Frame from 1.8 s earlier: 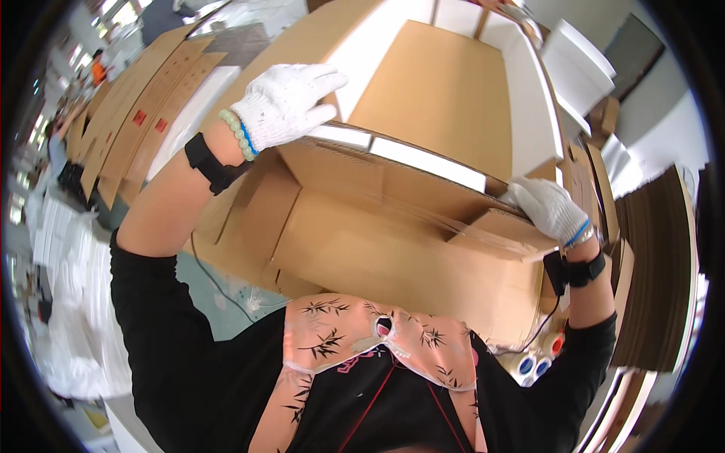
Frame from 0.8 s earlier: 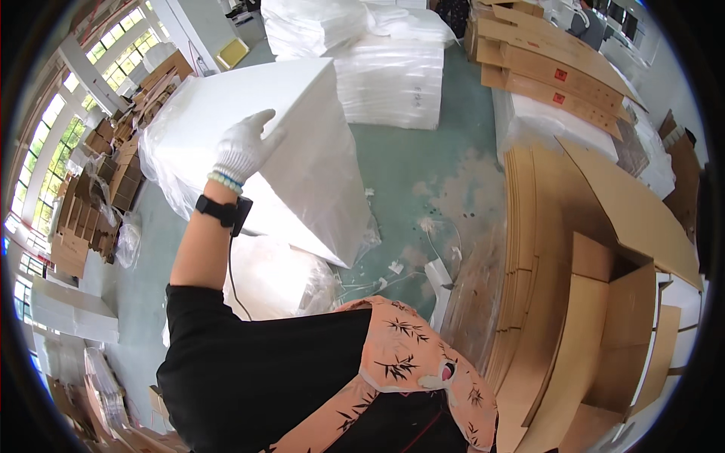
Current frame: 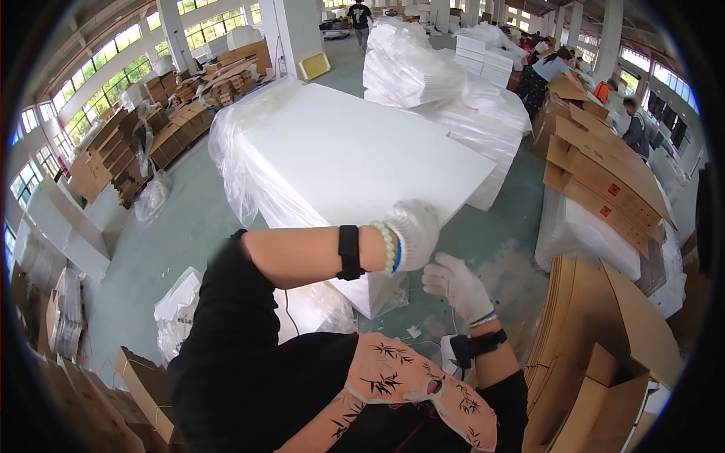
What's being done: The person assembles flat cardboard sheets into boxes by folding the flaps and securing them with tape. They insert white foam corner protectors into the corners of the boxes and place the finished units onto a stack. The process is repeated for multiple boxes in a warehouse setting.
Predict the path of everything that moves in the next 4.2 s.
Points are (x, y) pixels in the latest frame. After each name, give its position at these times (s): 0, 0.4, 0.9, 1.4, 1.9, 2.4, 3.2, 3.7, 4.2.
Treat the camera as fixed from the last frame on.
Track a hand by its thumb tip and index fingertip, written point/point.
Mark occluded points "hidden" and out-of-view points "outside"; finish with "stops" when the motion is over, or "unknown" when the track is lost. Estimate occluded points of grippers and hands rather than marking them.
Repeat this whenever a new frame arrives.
large white foam sheet: (368, 159) (438, 226) hidden hidden hidden hidden hidden hidden hidden
left hand: (421, 248)/(419, 229) (483, 375)/(504, 360) (543, 440)/(554, 436) (588, 445)/(595, 445) (571, 409)/(580, 416) (571, 402)/(580, 407) (562, 408)/(579, 403) (466, 394)/(483, 385) (488, 337)/(496, 328)
right hand: (449, 259)/(433, 257) (515, 308)/(508, 296) unknown

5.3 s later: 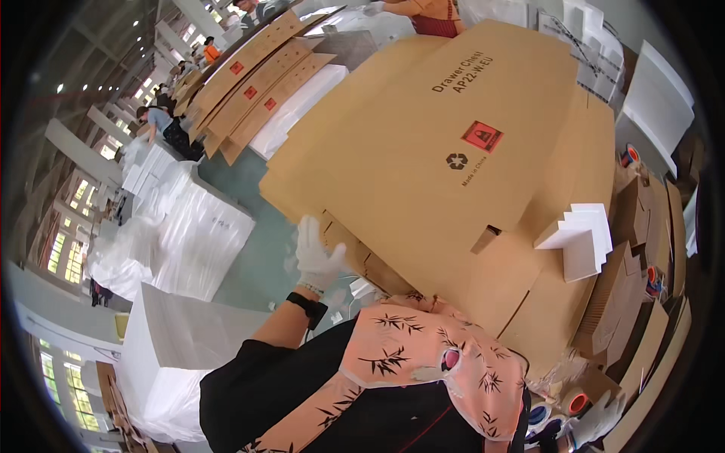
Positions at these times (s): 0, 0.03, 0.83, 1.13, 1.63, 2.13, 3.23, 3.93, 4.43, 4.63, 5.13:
printed cardboard box with lid: (453, 159) (453, 159) (457, 151) (442, 146) (459, 151) (467, 169) (465, 139) (453, 132) (460, 132) (462, 147) (473, 176)
left hand: (333, 245)/(312, 220) (339, 245)/(322, 219) (324, 160)/(317, 148) (245, 117)/(252, 123) (259, 143)/(269, 154) (311, 164)/(313, 153) (380, 189)/(379, 185) (364, 151)/(368, 154) (363, 164)/(363, 160) (358, 165)/(362, 163) (344, 157)/(355, 159)
right hand: (612, 389)/(620, 390) (616, 388)/(626, 388) (545, 213)/(553, 205) (514, 224)/(525, 222) (520, 227)/(532, 227) (471, 180)/(491, 184) (387, 171)/(402, 168) (363, 143)/(378, 150) (396, 143)/(402, 147) (435, 160)/(438, 158) (501, 253)/(511, 243)

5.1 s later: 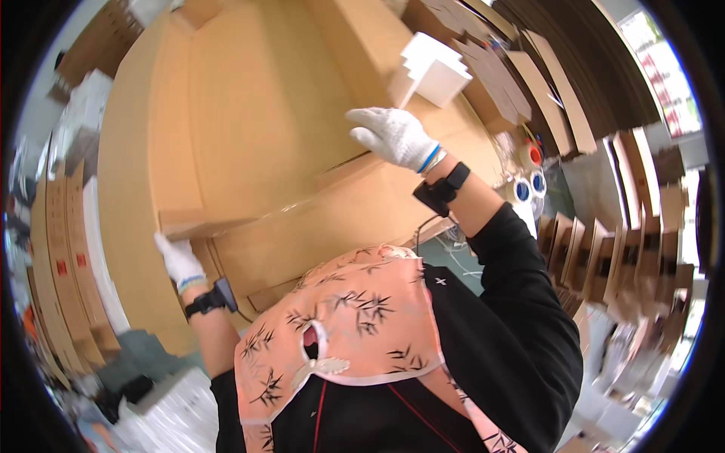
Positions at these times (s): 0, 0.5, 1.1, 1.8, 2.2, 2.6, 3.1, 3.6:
printed cardboard box with lid: (261, 113) (268, 98) (268, 98) (275, 91) (290, 67) (291, 81) (233, 61) (233, 61)
cardboard reinforcing strip: (561, 91) (561, 91) (560, 92) outside (315, 133) (322, 150) (241, 111) (241, 111)
left hand: (155, 237)/(164, 225) (173, 259)/(172, 260) (179, 287)/(178, 283) (194, 221)/(176, 210) (208, 207)/(191, 190) (241, 202)/(224, 169) (338, 229)/(339, 185) (419, 273)/(444, 253)
right hand: (359, 134)/(356, 119) (541, 149)/(548, 148) (560, 149)/(559, 153) (465, 31)/(455, 21) (414, 83)/(405, 75) (402, 111)/(393, 103) (582, 408)/(583, 409) outside

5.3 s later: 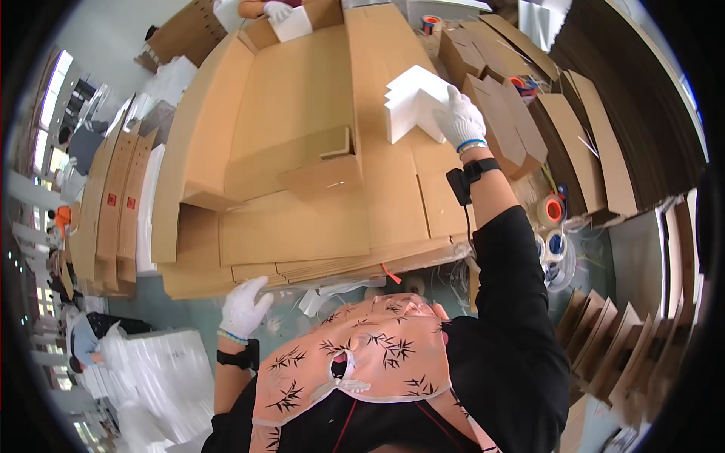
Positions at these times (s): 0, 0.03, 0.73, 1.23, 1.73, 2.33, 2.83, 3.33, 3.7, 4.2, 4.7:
printed cardboard box with lid: (289, 113) (289, 113) (289, 113) (289, 113) (242, 145) (227, 133) (247, 140) (288, 128) (270, 127) (256, 126) (255, 130)
cardboard reinforcing strip: (283, 164) (283, 164) (283, 164) (283, 164) (256, 211) (239, 213) (266, 197) (280, 198) (253, 197) (237, 194) (253, 193)
white foam corner protector: (421, 88) (418, 88) (473, 104) (579, 65) (253, 102) (223, 195) (213, 187) (223, 167) stops
white foam corner protector: (412, 101) (410, 101) (469, 125) (585, 105) (233, 122) (230, 195) (322, 131) (339, 140) stops
small square foam pad: (520, 301) (520, 301) (520, 301) (520, 301) (520, 301) (520, 301) (520, 301) (520, 301) (520, 301) (512, 310) (360, 71)
left hand: (270, 297)/(263, 281) (262, 297)/(254, 281) (190, 157)/(194, 147) (246, 182)/(256, 172) (216, 208)/(213, 211) (196, 228)/(191, 212) (210, 217)/(206, 200) (211, 221)/(205, 200) (191, 222)/(186, 198) (180, 217)/(177, 193) (197, 215)/(185, 195)
right hand: (437, 114)/(450, 94) (437, 111)/(449, 92) (501, 123)/(523, 107) (561, 146)/(592, 115) (249, 65)/(230, 63) (213, 182)/(217, 158) (325, 117)/(307, 117) (348, 170)/(345, 140) (522, 319)/(521, 326) (499, 333)/(501, 338) (394, 113)/(408, 94)

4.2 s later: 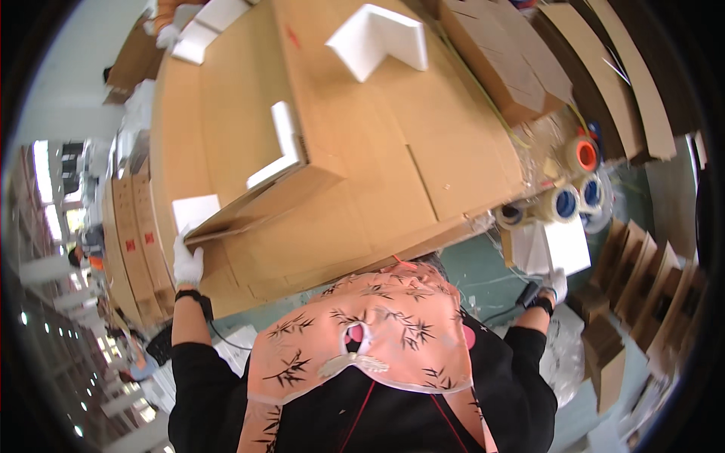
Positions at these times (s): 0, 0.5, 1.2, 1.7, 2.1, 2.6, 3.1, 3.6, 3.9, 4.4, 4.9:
printed cardboard box with lid: (232, 125) (231, 134) (243, 137) (263, 99) (274, 80) (274, 80) (274, 80) (274, 80) (274, 80) (279, 139) (310, 144)
cardboard reinforcing strip: (244, 210) (260, 204) (295, 190) (295, 190) (295, 190) (295, 190) (295, 190) (295, 190) (295, 190) (310, 181) (326, 177)
small square foam pad: (566, 246) (350, 19) (277, 145) stops
orange and blue tape dispenser: (583, 154) (583, 154) (583, 154) (583, 154) (583, 154) (614, 148) (472, 116) (426, 142) (396, 191) (370, 202) (376, 189)
left hand: (198, 253)/(184, 232) (213, 244)/(192, 231) (244, 235)/(226, 201) (250, 211)/(235, 175) (215, 224)/(205, 201) (224, 214)/(211, 194) (269, 196)/(257, 169) (284, 202)/(274, 175) (282, 197)/(260, 164) (248, 214)/(244, 181) (261, 208)/(261, 178)
right hand: (556, 271)/(558, 274) (419, 92)/(432, 49) (351, 125)/(344, 93) (360, 174)/(390, 121) (593, 131)/(606, 125) (622, 163)/(624, 168) (496, 120)/(477, 103) (444, 132)/(424, 120) (449, 168)/(441, 141) (474, 158)/(468, 151) (467, 172)/(473, 157)

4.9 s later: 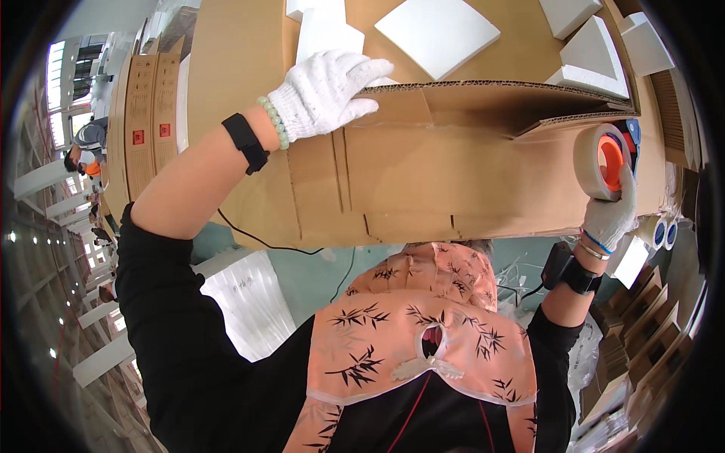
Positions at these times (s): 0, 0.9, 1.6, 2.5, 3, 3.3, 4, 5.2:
printed cardboard box with lid: (476, 51) (476, 61) (487, 62) outside stops
cardboard reinforcing strip: (481, 100) (491, 96) (500, 104) (474, 96) (474, 96) (474, 96) (474, 96) hidden
white foam corner protector: (328, 40) (328, 40) (328, 40) (369, 40) (323, 56) stops
small square foam pad: (437, 34) (437, 34) (437, 34) (437, 34) (437, 34) (437, 34) (421, 30) (455, 81)
orange and blue tape dispenser: (606, 159) (329, 196) hidden (624, 242) (636, 194) (664, 193) stops
left hand: (363, 105)/(386, 62) (414, 102)/(409, 69) (428, 103)/(422, 70) (381, 70)/(378, 74) (323, 69)/(314, 64) (323, 17)/(315, 13) (397, 53)/(393, 5) (373, 68)/(354, 68)
right hand: (612, 172)/(619, 160) (326, 203)/(329, 169) (291, 118)/(297, 97) (630, 253)/(627, 242) (649, 197)/(654, 204) unknown

